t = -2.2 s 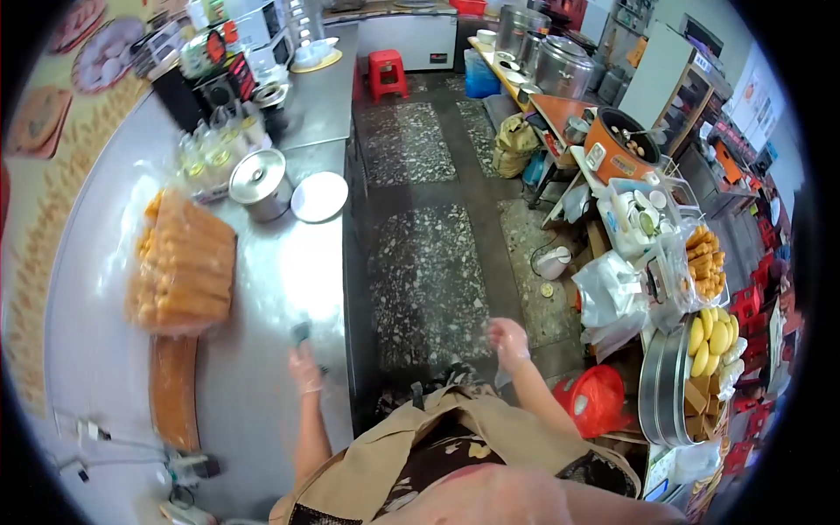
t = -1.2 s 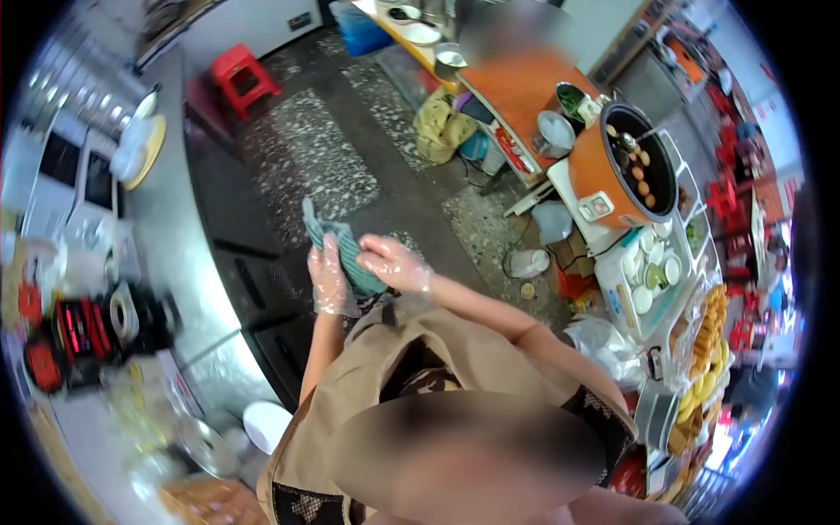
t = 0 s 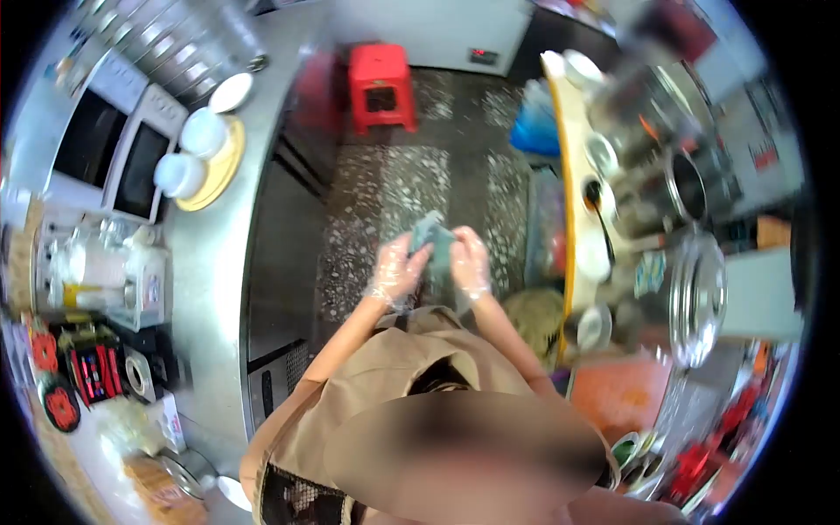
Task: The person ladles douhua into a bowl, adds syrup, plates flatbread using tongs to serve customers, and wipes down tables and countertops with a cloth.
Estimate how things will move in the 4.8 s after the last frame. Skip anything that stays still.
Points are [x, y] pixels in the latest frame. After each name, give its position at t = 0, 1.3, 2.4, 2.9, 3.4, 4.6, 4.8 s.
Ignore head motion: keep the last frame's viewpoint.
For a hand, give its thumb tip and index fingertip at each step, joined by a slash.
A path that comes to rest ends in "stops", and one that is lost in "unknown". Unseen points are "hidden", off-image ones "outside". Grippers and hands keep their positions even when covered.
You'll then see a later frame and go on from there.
green striped cloth: [432, 241] outside outside outside outside outside outside
left hand: [429, 248]/[426, 239] outside outside outside outside outside outside
right hand: [455, 244]/[454, 238] outside outside outside outside outside outside

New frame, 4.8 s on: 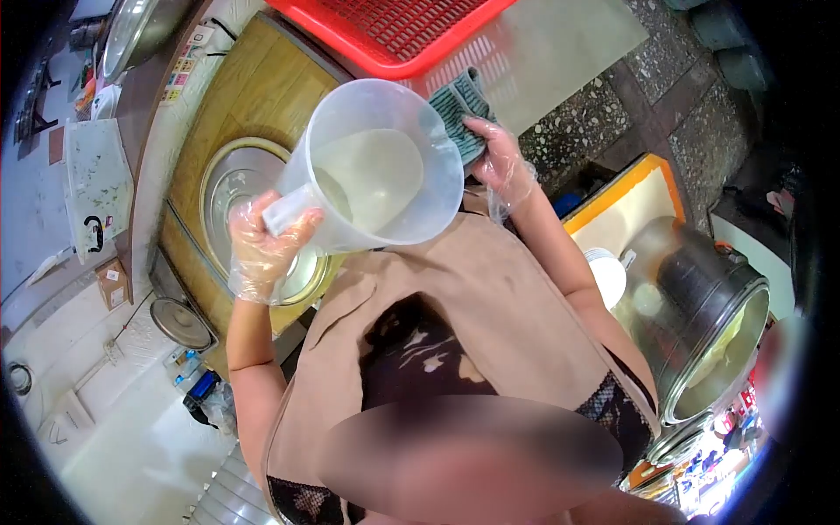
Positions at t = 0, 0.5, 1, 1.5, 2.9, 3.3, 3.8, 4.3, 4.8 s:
green striped cloth: [461, 112] [455, 114] [454, 114] [465, 114] [540, 101] [634, 127] [628, 157] [623, 265] [593, 379]
translucent plastic pitcher: [374, 165] [378, 170] [371, 166] [379, 162] [302, 119] [256, 96] [257, 101] [289, 90] [289, 90]
left hand: [318, 213]/[292, 223] [333, 208]/[309, 215] [319, 208]/[301, 208] [318, 211]/[292, 225] [205, 216]/[232, 197] [196, 199]/[224, 186] [290, 145]/[277, 133] [550, 240]/[574, 229] [607, 391]/[628, 361]
right hand: [465, 119]/[451, 110] [462, 121]/[444, 116] [460, 119]/[442, 112] [460, 104]/[454, 107] [568, 80]/[551, 67] [640, 132]/[633, 112] [650, 147]/[644, 140] [537, 262]/[567, 240] [573, 379]/[605, 369]

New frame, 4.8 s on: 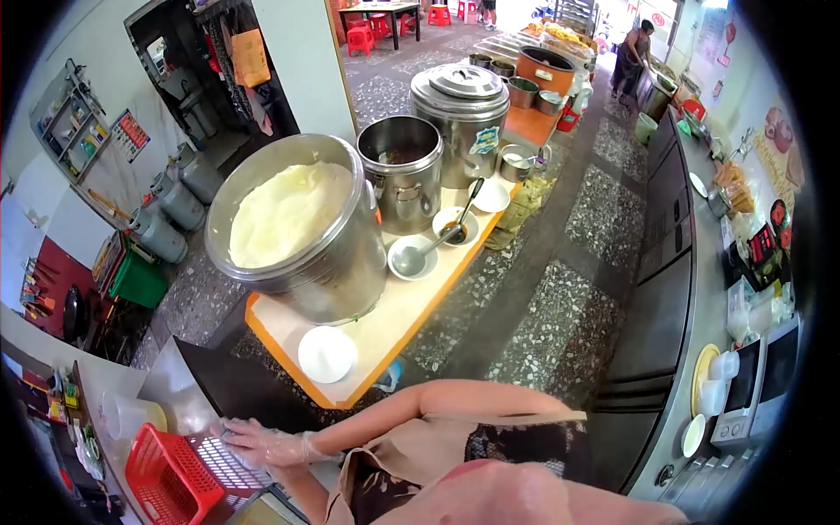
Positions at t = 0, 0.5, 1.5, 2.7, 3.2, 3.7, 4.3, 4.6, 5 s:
green striped cloth: [236, 440] [215, 450] [130, 384] [170, 176] [241, 112] [341, 72] [409, 37] [421, 25] [433, 13]
left hand: [249, 415]/[235, 401] [196, 458]/[199, 452] [123, 383]/[125, 384] [156, 182]/[157, 185] [229, 108]/[237, 110] [334, 62]/[335, 66] [396, 34]/[400, 28] [421, 23]/[424, 21] [431, 14]/[430, 15]
right hand: [243, 454]/[221, 437] [199, 437]/[204, 436] [128, 376]/[129, 376] [183, 163]/[184, 163] [257, 100]/[257, 106] [351, 74]/[359, 74] [412, 35]/[411, 37] [422, 22]/[421, 27] [434, 11]/[435, 10]

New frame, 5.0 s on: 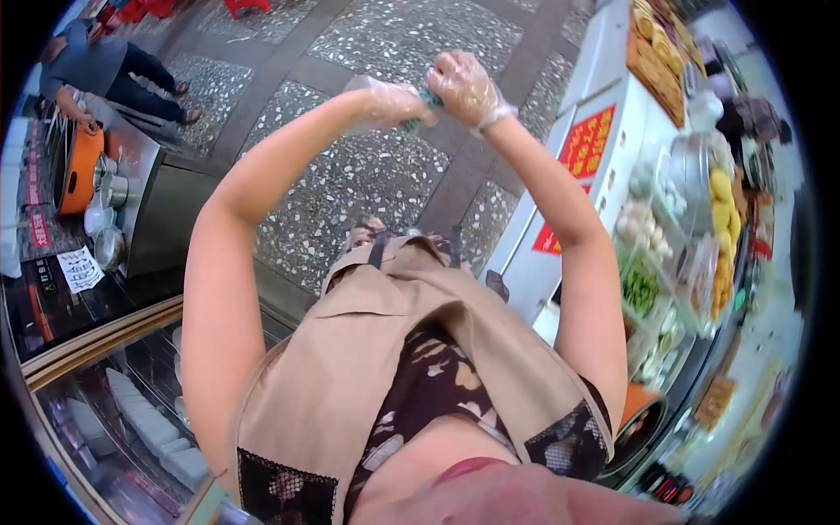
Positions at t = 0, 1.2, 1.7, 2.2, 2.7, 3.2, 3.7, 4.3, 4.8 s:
green striped cloth: [423, 108] hidden outside outside outside outside outside outside outside
left hand: [413, 120]/[408, 122] outside outside outside outside outside outside outside outside
right hand: [431, 91]/[434, 82] outside outside outside outside outside outside outside outside

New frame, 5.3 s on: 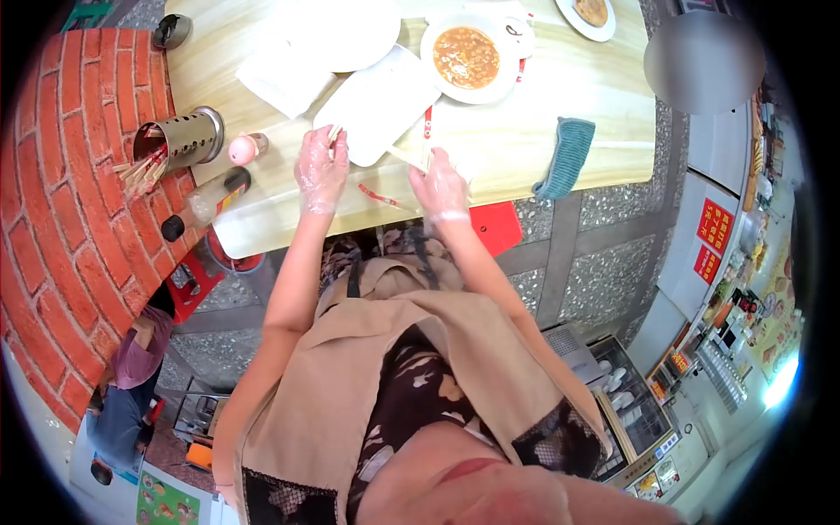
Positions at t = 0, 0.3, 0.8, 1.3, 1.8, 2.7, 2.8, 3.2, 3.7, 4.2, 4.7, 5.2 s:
round white bowl: [352, 29] [352, 29] [352, 29] [352, 29] [352, 29] [352, 29] [352, 29] [353, 26] [364, 37] [519, 84] [615, 142] [626, 153]
white rectangular tray: [378, 105] [378, 105] [378, 105] [378, 105] [378, 105] [373, 114] [378, 134] [468, 183] [592, 246] [586, 252] [583, 266] [598, 263]
pair of wooden chopsticks: [333, 134] [320, 171] [257, 246] [136, 195] [132, 188] [125, 175] [135, 206] [215, 124] [312, 62] [448, 45] [581, 89] [606, 94]
pair of wooden chopsticks: [409, 157] [444, 151] [302, 213] [232, 155] [204, 131] [391, 186] [410, 193] [495, 220] [600, 284] [591, 284] [585, 295] [600, 295]
pink-lidded toothpick jar: [247, 148] [247, 148] [247, 148] [247, 148] [241, 143] [224, 94] [224, 94] [224, 94] hidden hidden hidden hidden
black-capped sauce bottle: [210, 201] [210, 201] [210, 201] [210, 201] [210, 201] [181, 153] stops
perforated metal chopstick holder: [181, 139] [181, 139] [181, 139] [171, 146] [157, 100] [176, 89] stops
left hand: [342, 138]/[333, 130] [329, 174]/[321, 166] [264, 264]/[263, 249] [146, 205]/[137, 193] [136, 181]/[123, 169] [150, 166]/[148, 166] [163, 182]/[161, 181] [343, 64]/[347, 66] [343, 75]/[339, 77] [455, 94]/[439, 103] [573, 130]/[553, 124] [589, 136]/[567, 131]
right hand: [422, 171]/[434, 160] [438, 163]/[444, 160] [263, 258]/[261, 243] [127, 173]/[132, 146] [228, 140]/[219, 119] [389, 144]/[393, 147] [399, 161]/[399, 160] [475, 216]/[473, 207] [579, 272]/[577, 265] [575, 274]/[573, 267] [572, 287]/[570, 279] [586, 286]/[583, 278]

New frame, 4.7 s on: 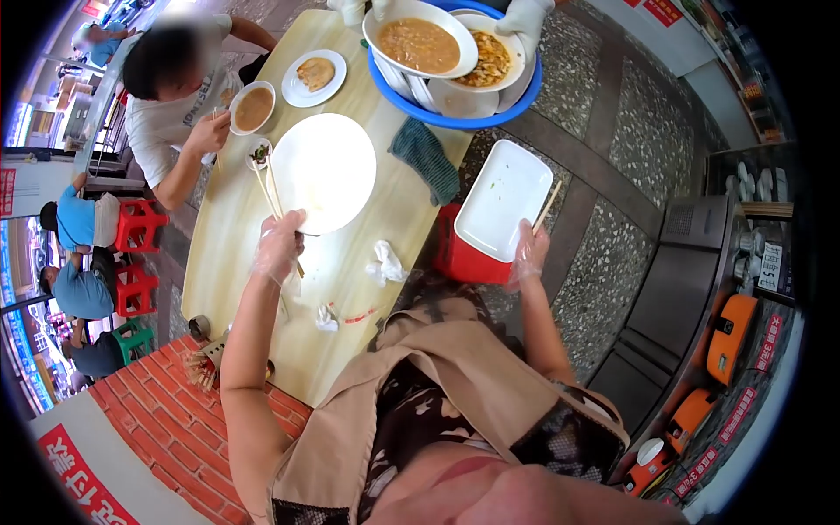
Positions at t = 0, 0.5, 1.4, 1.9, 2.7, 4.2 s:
round white bowl: [322, 173] [345, 156] [401, 130] [395, 101] [413, 36] [472, 78]
white rectangular tray: [503, 201] [503, 185] [523, 197] [517, 201] [516, 190] [526, 222]
pair of wooden chopsticks: [273, 199] [290, 171] [343, 126] [335, 83] hidden [452, 64]
pair of wooden chopsticks: [546, 209] [550, 193] [566, 209] [559, 211] [557, 201] [572, 239]
left hand: [301, 211]/[294, 223] [317, 191]/[313, 206] [363, 157]/[366, 174] [347, 123]/[349, 139] [381, 9]/[368, 8] [454, 96]/[448, 98]
right hand: [525, 220]/[522, 216] [527, 207]/[523, 204] [542, 218]/[537, 217] [537, 222]/[533, 218] [535, 212]/[530, 210] [544, 246]/[538, 244]

